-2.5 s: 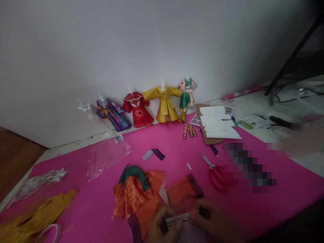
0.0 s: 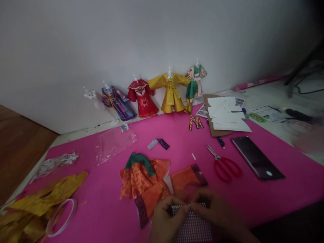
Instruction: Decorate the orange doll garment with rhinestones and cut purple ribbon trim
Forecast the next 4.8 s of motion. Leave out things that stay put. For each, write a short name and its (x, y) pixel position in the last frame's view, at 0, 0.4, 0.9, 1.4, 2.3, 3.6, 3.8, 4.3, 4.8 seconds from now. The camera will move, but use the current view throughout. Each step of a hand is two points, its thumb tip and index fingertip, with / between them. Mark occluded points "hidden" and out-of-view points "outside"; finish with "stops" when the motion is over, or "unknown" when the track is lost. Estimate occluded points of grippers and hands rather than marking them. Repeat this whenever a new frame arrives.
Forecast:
rhinestone sticker sheet: (193, 224) (191, 220) (192, 221) (193, 216) (191, 214) (191, 216) (193, 220) stops
left hand: (186, 206)/(185, 214) (185, 205)/(181, 212) (185, 206)/(183, 215) (184, 203)/(183, 211) (185, 200)/(181, 211) (184, 200)/(179, 210) (187, 203)/(184, 212) stops
right hand: (191, 206)/(192, 210) (192, 205)/(194, 210) (189, 205)/(190, 211) (189, 203)/(189, 207) (191, 202)/(193, 205) (195, 201)/(196, 205) (191, 206)/(191, 208) (192, 202)/(195, 210) (191, 202)/(192, 210)

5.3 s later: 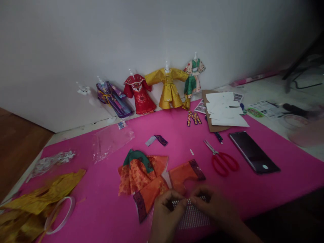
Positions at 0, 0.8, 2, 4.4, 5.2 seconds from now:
rhinestone sticker sheet: (192, 213) (192, 210) (195, 209) (191, 201) (189, 201)
left hand: (185, 200)/(184, 207) (187, 201)/(184, 204) (179, 197)/(179, 206) unknown
right hand: (189, 199)/(190, 204) (191, 197)/(194, 201) (190, 195)/(195, 201) (194, 188)/(196, 194) (195, 190)/(200, 198)

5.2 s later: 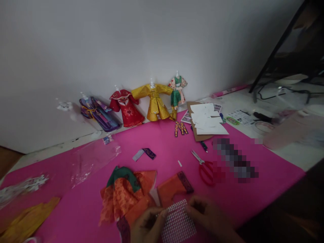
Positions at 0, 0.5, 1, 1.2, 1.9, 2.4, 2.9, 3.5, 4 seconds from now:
rhinestone sticker sheet: (178, 221) (175, 221) (172, 220) (170, 218) (185, 234) (184, 231) (186, 229) (186, 230) (184, 227)
right hand: (183, 207)/(189, 216) (184, 211)/(191, 222) (181, 217)/(188, 229) (182, 219)/(186, 230) (179, 214)/(180, 214) (180, 212)/(180, 218) (180, 211)/(182, 217) (182, 211)/(183, 217) (179, 209)/(181, 215)

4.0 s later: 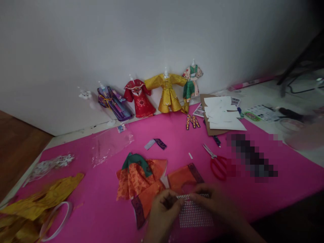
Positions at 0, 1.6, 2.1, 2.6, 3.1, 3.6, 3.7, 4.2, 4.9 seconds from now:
rhinestone sticker sheet: (195, 211) (177, 144) stops
orange doll skirt with green panel: (140, 175) (140, 175) (140, 175) (142, 175) (145, 172) (130, 180) (128, 183) (143, 200) (157, 205)
right hand: (190, 196)/(191, 201) (182, 136)/(183, 133) (187, 137)/(186, 133) unknown

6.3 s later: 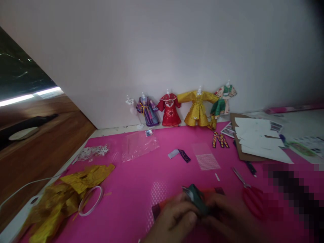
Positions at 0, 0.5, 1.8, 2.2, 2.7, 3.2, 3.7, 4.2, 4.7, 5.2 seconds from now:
orange doll skirt with green panel: (195, 205) (204, 219) (205, 211) (205, 211) (208, 211) (205, 209) (199, 205) (195, 215) (190, 236) (185, 224)
left hand: (199, 216)/(207, 228) outside/(197, 214) (200, 203)/(194, 205) (193, 200)/(191, 198) (197, 215)/(183, 208) (181, 198)/(177, 199) (173, 194)/(173, 201) (159, 211)/(155, 215) (144, 228)/(138, 241) (154, 201)/(149, 205)
right hand: (202, 220)/(202, 222) (216, 223)/(208, 228) (210, 199)/(211, 209) (219, 198)/(214, 209) (222, 201)/(213, 202) (228, 191)/(225, 202) (226, 201)/(221, 195) (237, 207)/(227, 202) (250, 222)/(253, 231) (216, 192)/(209, 187)

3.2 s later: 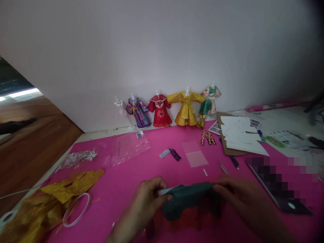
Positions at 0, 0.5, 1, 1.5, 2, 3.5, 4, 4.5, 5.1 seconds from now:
orange doll skirt with green panel: (191, 204) (186, 201) (182, 211) (177, 231) (175, 221) (179, 223) (181, 226) (178, 224) (179, 220)
left hand: (170, 196)/(166, 197) (161, 192)/(161, 200) (148, 211)/(144, 216) (131, 230)/outside (144, 203)/(140, 207) (138, 197)/(133, 201) (133, 207)/(129, 211) (134, 208)/(133, 210) (135, 204)/(136, 206)
right hand: (211, 185)/(209, 196) (211, 194)/(206, 189) (219, 199)/(211, 195) (230, 211)/(232, 219) (204, 188)/(197, 183) outside unknown

